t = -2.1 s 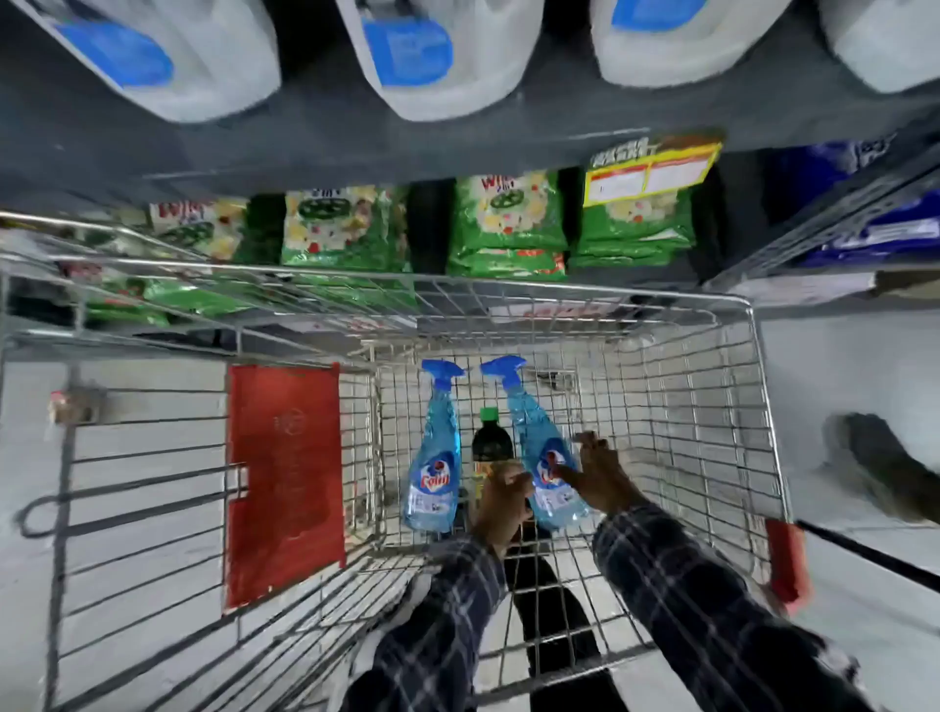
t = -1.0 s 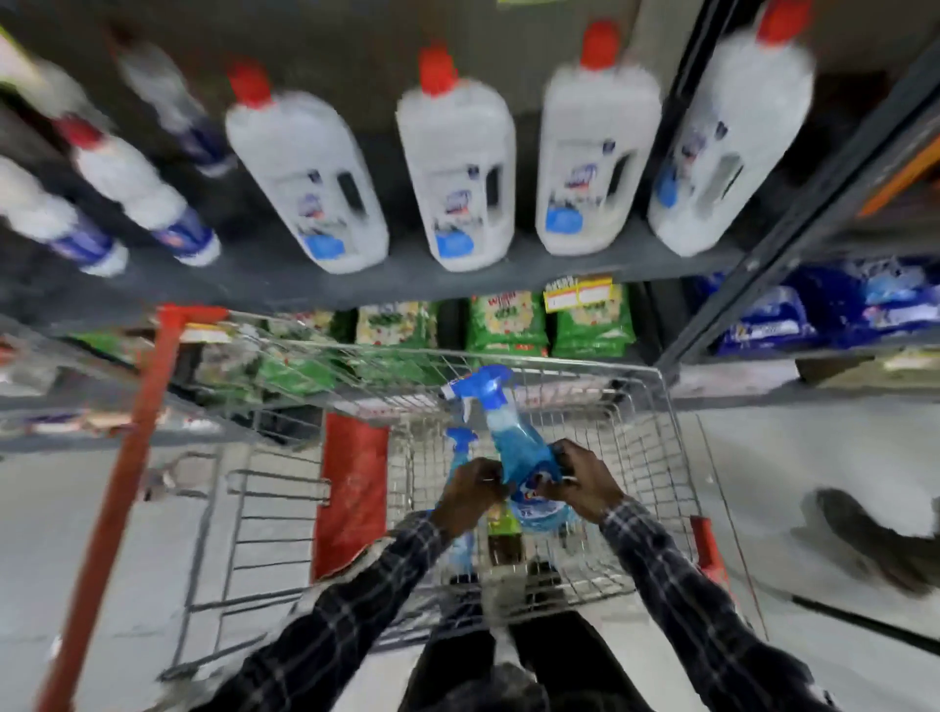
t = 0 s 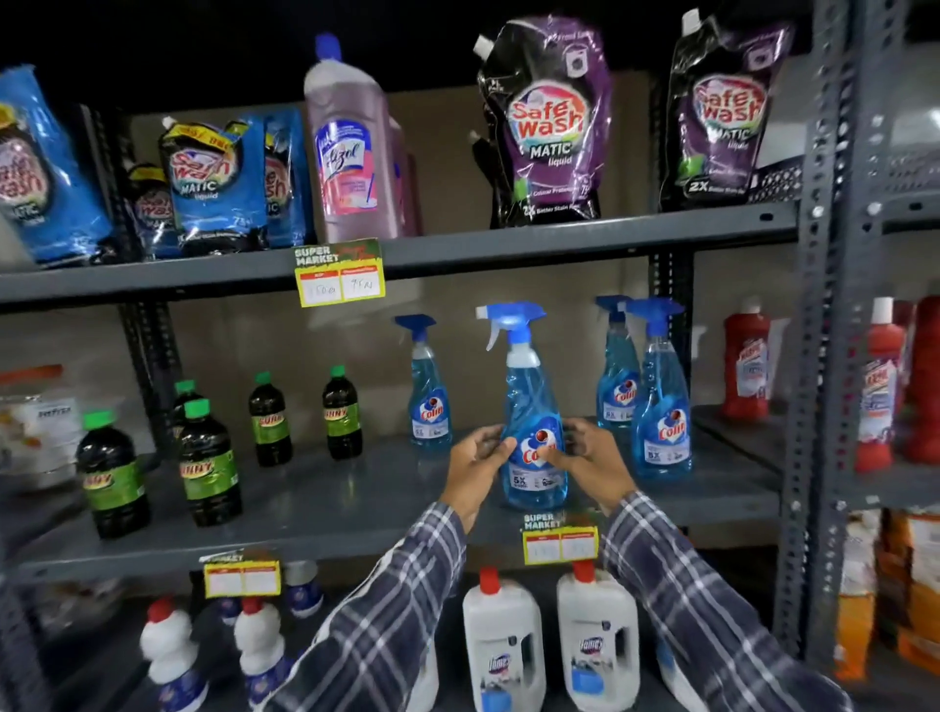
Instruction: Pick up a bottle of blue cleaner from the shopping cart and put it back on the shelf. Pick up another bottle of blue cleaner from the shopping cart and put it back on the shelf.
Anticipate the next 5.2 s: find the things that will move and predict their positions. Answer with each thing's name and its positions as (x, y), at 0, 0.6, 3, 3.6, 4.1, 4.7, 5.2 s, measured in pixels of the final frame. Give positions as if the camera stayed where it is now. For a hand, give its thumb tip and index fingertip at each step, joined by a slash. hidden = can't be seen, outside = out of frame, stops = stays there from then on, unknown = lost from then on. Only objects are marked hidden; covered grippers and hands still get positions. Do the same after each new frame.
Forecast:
blue spray bottle: (530, 421) (538, 409) (558, 413) stops
blue spray bottle: hidden hidden outside (392, 506) (416, 426) (418, 417) hidden
left hand: (514, 446)/(510, 436) (522, 429)/(526, 419) outside (370, 568)/(363, 533) (396, 470)/(392, 445) (398, 459)/(391, 435) outside
right hand: (536, 456)/(545, 431) (541, 441)/(557, 425) outside (405, 551)/(412, 512) (424, 455)/(428, 428) (420, 450)/(437, 421) outside

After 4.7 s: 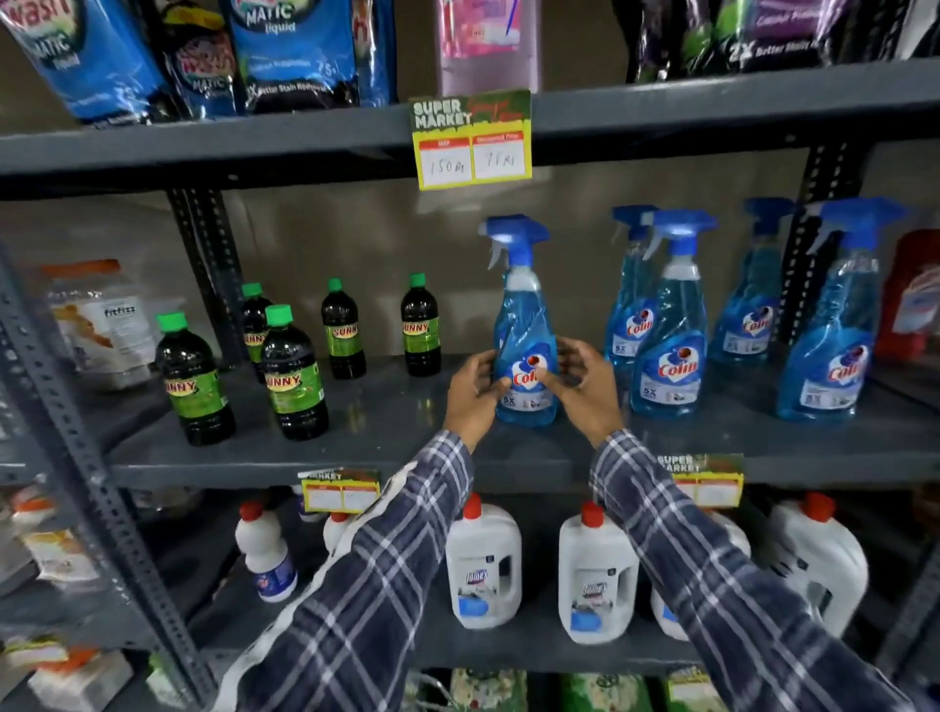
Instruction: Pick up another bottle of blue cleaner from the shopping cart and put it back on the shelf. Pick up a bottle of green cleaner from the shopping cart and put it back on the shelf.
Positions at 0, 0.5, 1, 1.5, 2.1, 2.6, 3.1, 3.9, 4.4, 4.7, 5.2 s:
dark bottle with green cap and label: outside outside outside outside outside (415, 422) (389, 370) stops
left hand: (506, 384)/(495, 356) (562, 699)/(564, 678) unknown
right hand: (535, 376)/(552, 344) (610, 688)/(609, 686) outside outside outside/(550, 706) (427, 455)/(427, 415) (404, 395)/(401, 364) (388, 427)/(404, 389) (397, 430)/(410, 391) (396, 427)/(409, 391) (449, 434)/(444, 399)

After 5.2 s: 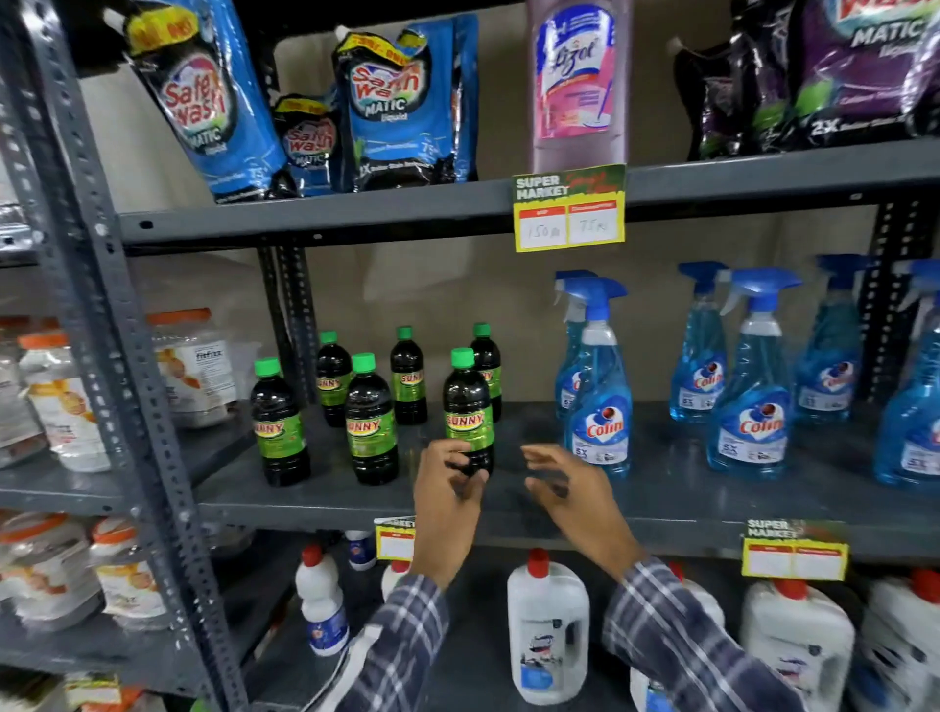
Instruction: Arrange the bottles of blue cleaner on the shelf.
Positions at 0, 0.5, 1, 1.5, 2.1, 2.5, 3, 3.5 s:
left hand: (486, 475)/(470, 450) (584, 482)/(590, 444) (595, 480)/(584, 446) (589, 477)/(582, 448) (709, 442)/(709, 428) (725, 474)/(707, 449) (743, 476)/(707, 439) (752, 480)/(718, 442)
right hand: (529, 483)/(523, 447) (614, 479)/(625, 458) (623, 475)/(622, 452) (620, 475)/(621, 450) (776, 425)/(782, 409) (766, 464)/(758, 442) (778, 462)/(768, 438) (783, 476)/(780, 436)

